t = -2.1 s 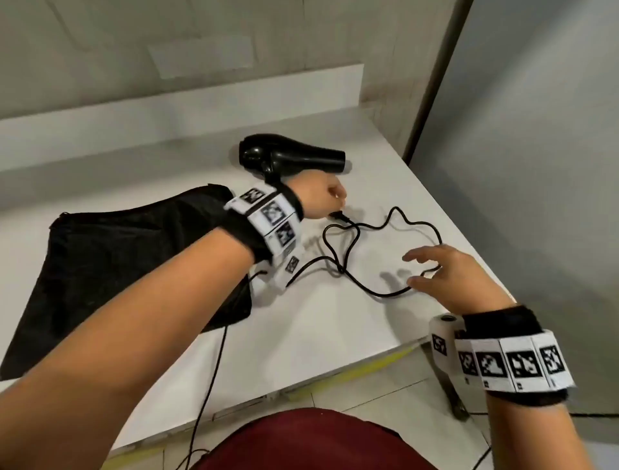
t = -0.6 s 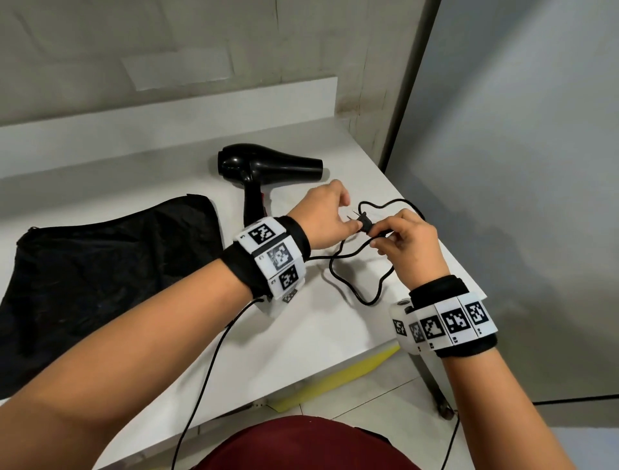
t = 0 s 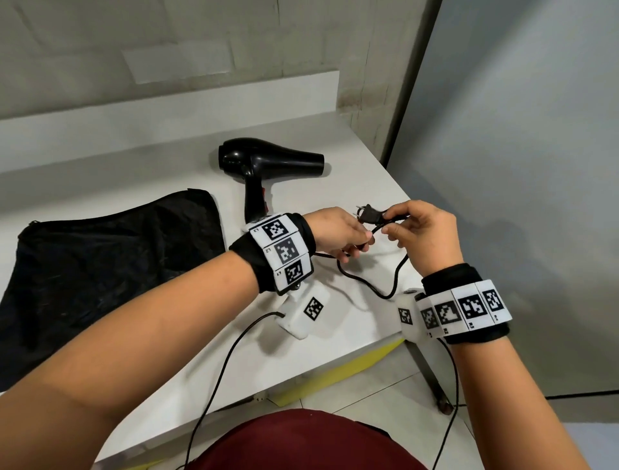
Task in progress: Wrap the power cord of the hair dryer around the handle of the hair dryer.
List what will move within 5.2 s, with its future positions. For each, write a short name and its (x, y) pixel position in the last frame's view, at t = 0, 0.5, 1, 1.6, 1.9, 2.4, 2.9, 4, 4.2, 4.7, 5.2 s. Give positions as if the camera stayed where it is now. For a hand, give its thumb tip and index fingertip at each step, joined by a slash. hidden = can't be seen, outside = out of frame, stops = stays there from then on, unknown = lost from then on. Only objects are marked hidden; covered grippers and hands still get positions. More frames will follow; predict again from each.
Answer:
black hair dryer: (260, 162) (260, 162) (260, 162) (260, 162) (260, 162) (260, 162) (260, 162) (260, 190) (255, 181) (257, 173) (268, 176)
black power cord with plug: (372, 242) (351, 240) (366, 249) (347, 227) (381, 203) (365, 221) (352, 219) (337, 153) (302, 120) (292, 162) (302, 172)
left hand: (369, 234)/(372, 246) (345, 205)/(351, 210) (363, 201)/(374, 228) (316, 142)/(328, 157) (316, 107)/(332, 108) (307, 228)/(312, 215) (294, 268)/(293, 280) (294, 111)/(307, 121) (256, 72)/(271, 85) (249, 55)/(270, 49) (243, 68)/(258, 67)
right hand: (383, 228)/(385, 217) (407, 237)/(402, 216) (382, 225)/(388, 209) (375, 263)/(363, 261) (390, 261)/(382, 267) (399, 258)/(383, 262) (390, 223)/(385, 215) (282, 146)/(268, 150) (284, 124)/(277, 116) (300, 170)/(286, 152) (332, 184)/(301, 171)

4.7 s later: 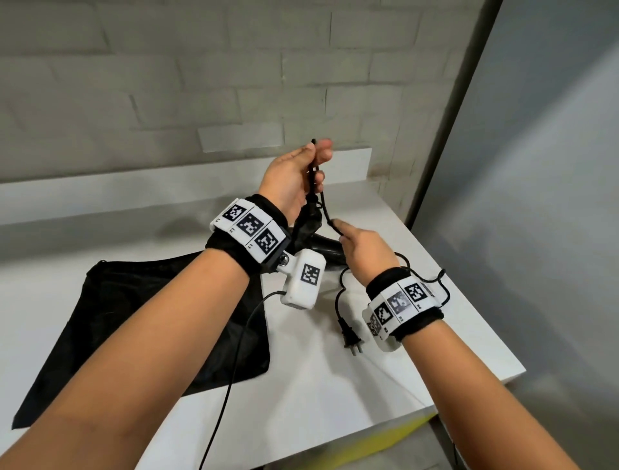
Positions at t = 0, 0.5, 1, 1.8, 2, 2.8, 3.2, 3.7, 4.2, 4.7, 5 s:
black power cord with plug: (337, 229) (344, 237) (332, 184) (333, 184) (331, 184) (329, 194) (324, 182) (327, 185) (326, 184) (320, 178) (317, 187)
left hand: (313, 147)/(331, 144) (304, 154)/(313, 152) (329, 121)/(348, 165) (323, 152)/(340, 167) (331, 139)/(324, 162) (316, 149)/(326, 146) (330, 120)/(344, 166) (326, 140)/(335, 180) (322, 152)/(329, 169) (305, 146)/(328, 150) (316, 146)/(326, 149)
right hand: (342, 236)/(330, 219) (372, 251)/(342, 236) (336, 158)/(323, 167) (342, 155)/(333, 161) (344, 154)/(339, 164) (346, 208)/(341, 210) (330, 175)/(324, 180) (328, 150)/(331, 159) (339, 150)/(333, 171) (337, 201)/(333, 209) (338, 204)/(328, 203)

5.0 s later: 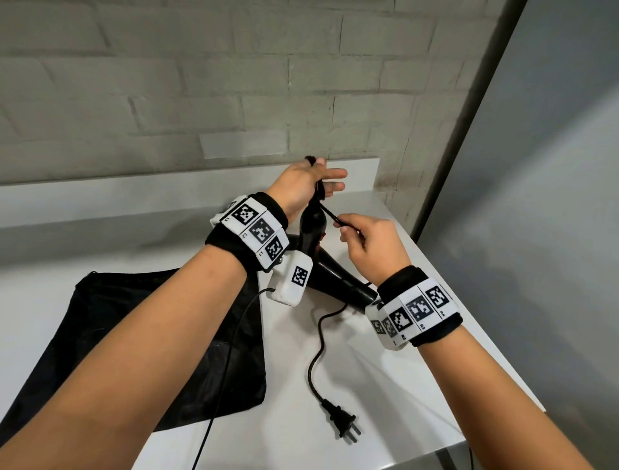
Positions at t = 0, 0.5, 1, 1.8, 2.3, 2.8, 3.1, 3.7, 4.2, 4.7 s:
black hair dryer: (322, 268) (318, 269) (320, 273) (324, 276) (324, 276) (326, 275) (328, 275) (335, 277) stops
black power cord with plug: (323, 204) (336, 191) (333, 198) (332, 193) (328, 193) (320, 196) (329, 195) (339, 193) (336, 196) (329, 197)
left hand: (323, 160)/(333, 163) (340, 141)/(341, 208) (328, 149)/(339, 210) (320, 153)/(329, 189) (318, 160)/(317, 178) (305, 163)/(313, 183) (311, 159)/(322, 180) (315, 153)/(328, 173) (312, 155)/(325, 174) (308, 159)/(324, 177)
right hand: (345, 223)/(334, 221) (339, 180)/(338, 174) (337, 166)/(329, 178) (343, 178)/(338, 190) (350, 176)/(335, 180) (348, 201)/(341, 214) (359, 211)/(350, 212) (380, 302)/(386, 302) (412, 383)/(405, 369) (433, 244)/(422, 247)

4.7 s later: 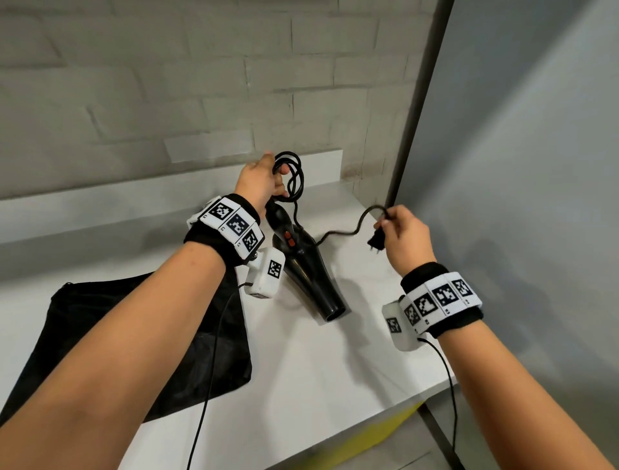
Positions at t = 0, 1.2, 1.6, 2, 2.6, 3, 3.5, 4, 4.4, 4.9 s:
black power cord with plug: (292, 186) (296, 189) (299, 188) (304, 188) (311, 192) (308, 191) (305, 189) (298, 184) stops
left hand: (270, 154)/(285, 168) (272, 159)/(279, 176) (279, 161)/(287, 179) (286, 155)/(288, 175) (299, 158)/(298, 186) (292, 157)/(294, 182) (287, 154)/(290, 177) (277, 152)/(282, 171) (272, 150)/(280, 169) (269, 150)/(275, 170)
right hand: (388, 220)/(380, 224) (426, 228)/(417, 230) (357, 163)/(357, 161) (337, 204)/(313, 200) (318, 190)/(330, 168) (311, 204)/(300, 189) (339, 209)/(318, 195) (305, 217)/(296, 198) (292, 212)/(291, 193) (353, 252)/(355, 254)

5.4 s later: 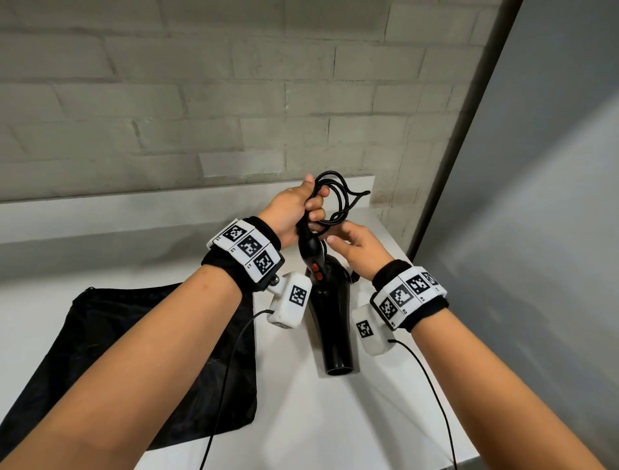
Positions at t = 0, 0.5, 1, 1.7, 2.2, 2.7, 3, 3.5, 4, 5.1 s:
black power cord with plug: (333, 204) (332, 196) (325, 203) (326, 205) (315, 209) (328, 222) (329, 216) (332, 207) (332, 199) (313, 209)
left hand: (310, 173)/(326, 192) (310, 176)/(325, 186) (306, 181)/(316, 198) (309, 171)/(313, 199) (313, 190)/(297, 196) (329, 215)/(335, 205) (332, 195)/(330, 195) (338, 185)/(331, 205) (319, 168)/(318, 193) (302, 173)/(299, 191)
right hand: (328, 239)/(320, 231) (337, 242)/(332, 245) (342, 231)/(328, 231) (319, 205)/(315, 210) (330, 228)/(320, 232) (332, 205)/(326, 218) (333, 172)/(333, 190) (346, 160)/(342, 177) (334, 201)/(336, 217) (408, 270)/(382, 267)

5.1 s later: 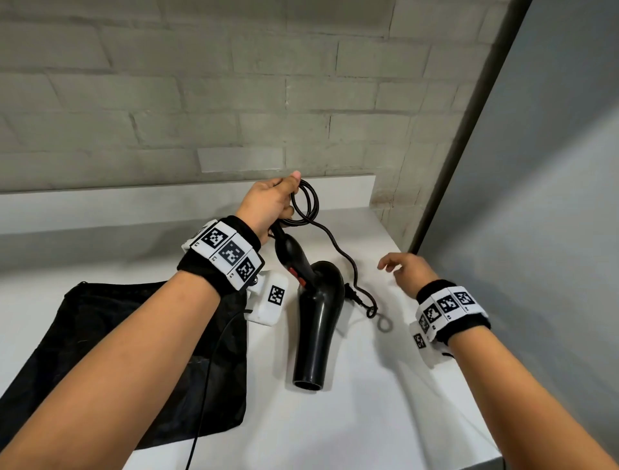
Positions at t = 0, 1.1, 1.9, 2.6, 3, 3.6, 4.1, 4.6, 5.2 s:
black hair dryer: (318, 303) (324, 301) (326, 303) (327, 303) (332, 305) (330, 305) (327, 306) (328, 312) (332, 313)
black power cord with plug: (308, 208) (317, 207) (327, 218) (330, 212) (336, 210) (329, 212) (332, 211) (343, 222) (340, 210)
left hand: (298, 171)/(293, 190) (305, 167)/(309, 192) (331, 175)/(333, 192) (318, 167)/(328, 195) (326, 166)/(337, 195) (325, 172)/(329, 197) (335, 196)/(329, 193) (350, 191)/(347, 198) (330, 173)/(336, 198)
right hand: (406, 272)/(379, 269) (395, 194)/(381, 188) (337, 214)/(330, 201) (371, 235)/(364, 244) (363, 251)/(343, 238) (346, 236)/(337, 245) (337, 231)/(324, 231) (361, 175)/(354, 184) (343, 206)/(339, 213)

